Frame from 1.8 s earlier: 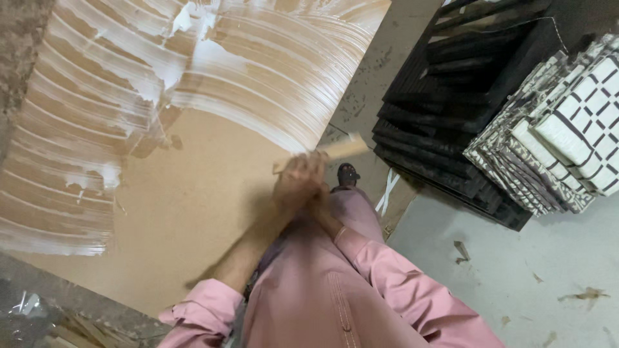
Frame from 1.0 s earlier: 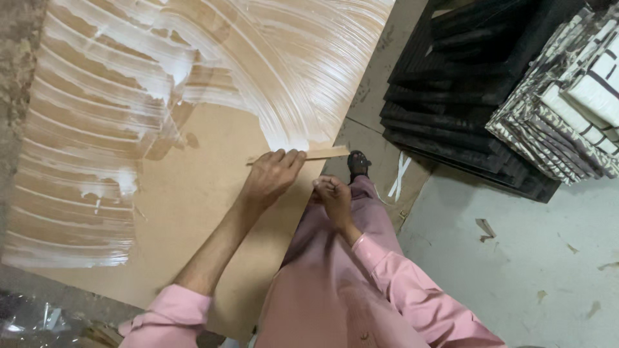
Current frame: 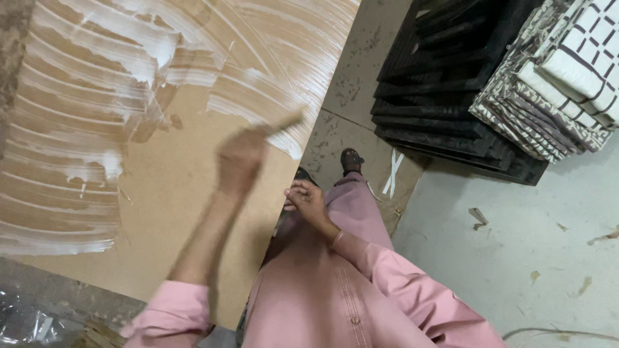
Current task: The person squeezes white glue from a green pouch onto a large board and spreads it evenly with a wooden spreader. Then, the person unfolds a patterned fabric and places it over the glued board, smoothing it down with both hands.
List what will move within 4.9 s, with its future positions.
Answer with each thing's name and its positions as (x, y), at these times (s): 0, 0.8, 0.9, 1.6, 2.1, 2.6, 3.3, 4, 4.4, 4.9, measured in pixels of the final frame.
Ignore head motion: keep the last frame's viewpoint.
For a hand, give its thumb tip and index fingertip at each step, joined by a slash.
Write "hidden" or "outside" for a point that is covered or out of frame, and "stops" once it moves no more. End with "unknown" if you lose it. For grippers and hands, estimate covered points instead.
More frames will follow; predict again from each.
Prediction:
flat wooden spreader: (269, 131) (188, 117) (111, 91) (102, 109) (239, 205) (275, 223) (267, 231) (169, 232) (250, 249) (92, 216)
left hand: (258, 135)/(263, 132) (176, 128)/(179, 115) (98, 103)/(99, 95) (93, 121)/(105, 122) (227, 207)/(232, 204) (267, 227)/(271, 215) (261, 238)/(263, 230) (162, 243)/(164, 230) (243, 256)/(244, 248) (94, 231)/(91, 217)
right hand: (285, 190)/(284, 181) (275, 216)/(275, 207) (273, 221)/(271, 211) (266, 247)/(268, 231) (263, 259)/(265, 246) (263, 264)/(264, 252) (256, 279)/(258, 264) (250, 290)/(251, 275) (249, 290)/(250, 277) (245, 308)/(248, 289)

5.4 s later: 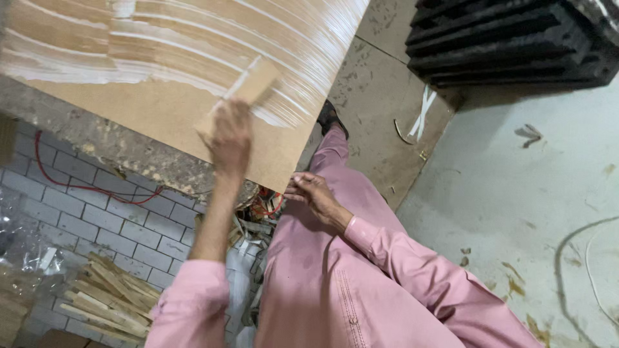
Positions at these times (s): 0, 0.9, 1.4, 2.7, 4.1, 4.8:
flat wooden spreader: (240, 99) (253, 148) (268, 176) (265, 184) (221, 147) (168, 138)
left hand: (244, 126)/(247, 108) (256, 164)/(254, 153) (255, 188)/(256, 175) (254, 189)/(246, 181) (231, 166)/(227, 156) (168, 149)/(164, 139)
right hand: (295, 177)/(287, 176) (322, 152)/(290, 165) (324, 151)/(291, 166) (330, 140)/(295, 155) (332, 138)/(301, 153) (306, 151)/(285, 155)

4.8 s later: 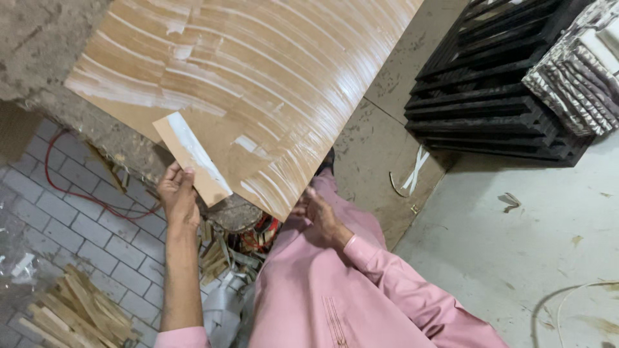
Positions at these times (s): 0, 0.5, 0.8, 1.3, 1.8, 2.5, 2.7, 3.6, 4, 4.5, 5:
flat wooden spreader: (192, 159) outside outside outside outside outside outside (222, 85) (127, 121) (76, 74) (42, 95)
large tan board: (256, 53) (256, 53) (256, 53) (256, 53) (256, 53) (256, 53) (256, 53) (279, 30) (281, 15) (281, 31) (271, 44)
left hand: (191, 168)/(189, 159) (191, 12)/outside outside outside unknown
right hand: (310, 186)/(291, 187) (324, 164)/(312, 162) (355, 134)/(344, 141) (351, 114)/(344, 123) (377, 96)/(369, 106) (383, 102)/(371, 110) (370, 113)/(348, 118) (293, 205)/(296, 179) (271, 221)/(281, 194) (276, 216)/(288, 191) (281, 210)/(297, 181)

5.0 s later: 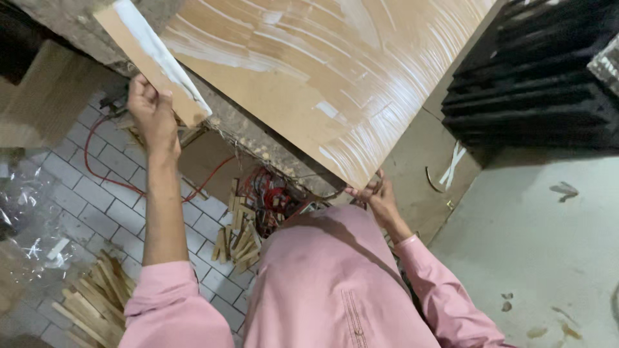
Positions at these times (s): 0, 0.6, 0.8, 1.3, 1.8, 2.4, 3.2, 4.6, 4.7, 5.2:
flat wooden spreader: (153, 64) (232, 111) (232, 165) (225, 130) (187, 129) (232, 173) (245, 137) (321, 193) (335, 242) (338, 271)
large tan board: (334, 34) (346, 86) (336, 103) (327, 118) (326, 125) (323, 125) (314, 133) (313, 126) (307, 127) (303, 127)
left hand: (169, 90)/(160, 75) (216, 131)/(220, 115) (220, 174)/(240, 159) (222, 139)/(228, 131) (181, 136)/(186, 130) (226, 177)/(227, 172) (234, 153)/(234, 146) (298, 201)/(302, 193) (318, 243)/(326, 235) (330, 266)/(336, 256)
right hand: (354, 192)/(367, 165) (359, 261)/(370, 232) (359, 266)/(370, 239) (364, 264)/(377, 239) (365, 266)/(379, 240) (364, 264)/(378, 239) (360, 265)/(376, 239) (373, 278)/(373, 240) (382, 276)/(373, 241) (392, 268)/(375, 250)

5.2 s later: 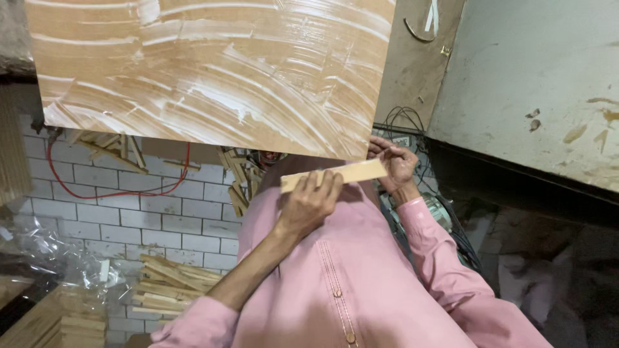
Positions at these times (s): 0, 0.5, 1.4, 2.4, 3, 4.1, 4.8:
flat wooden spreader: (334, 176) (292, 168) (340, 169) (66, 92) (154, 7) outside outside
large tan board: (213, 29) (214, 24) (210, 10) outside outside outside outside
left hand: (323, 175)/(323, 162) (276, 175)/(277, 164) (328, 175)/(328, 161) (67, 102)/(67, 102) (140, 17)/(130, 5) outside outside
right hand: (395, 146)/(371, 137) (396, 149)/(371, 139) (392, 149)/(368, 139) (361, 151)/(351, 136) (343, 119)/(325, 102) outside outside

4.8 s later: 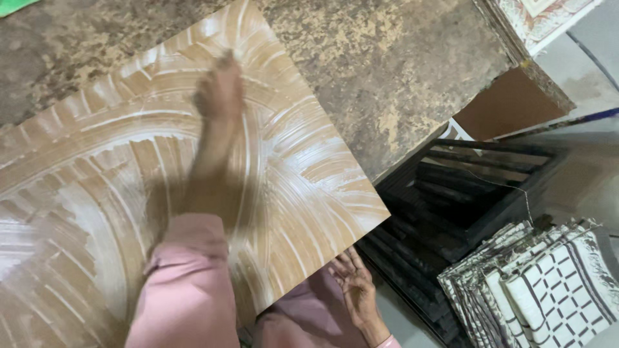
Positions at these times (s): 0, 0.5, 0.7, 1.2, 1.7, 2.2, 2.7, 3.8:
flat wooden spreader: (230, 60) (292, 207) (205, 193) (186, 264) (116, 313) outside (171, 344) outside
large tan board: (155, 203) (154, 205) (164, 210) (170, 201) (181, 183) (159, 203) (225, 159) (258, 113)
left hand: (239, 66)/(236, 76) (287, 211)/(287, 199) (228, 190)/(219, 188) (198, 267)/(192, 266) (138, 324)/(123, 320) outside outside/(170, 341) outside
right hand: (347, 279)/(343, 243) (363, 254)/(349, 224) (363, 247)/(348, 220) (364, 229)/(358, 205) (361, 203)/(351, 197) (354, 201)/(350, 202) (408, 157)/(408, 155) (420, 132)/(413, 134)

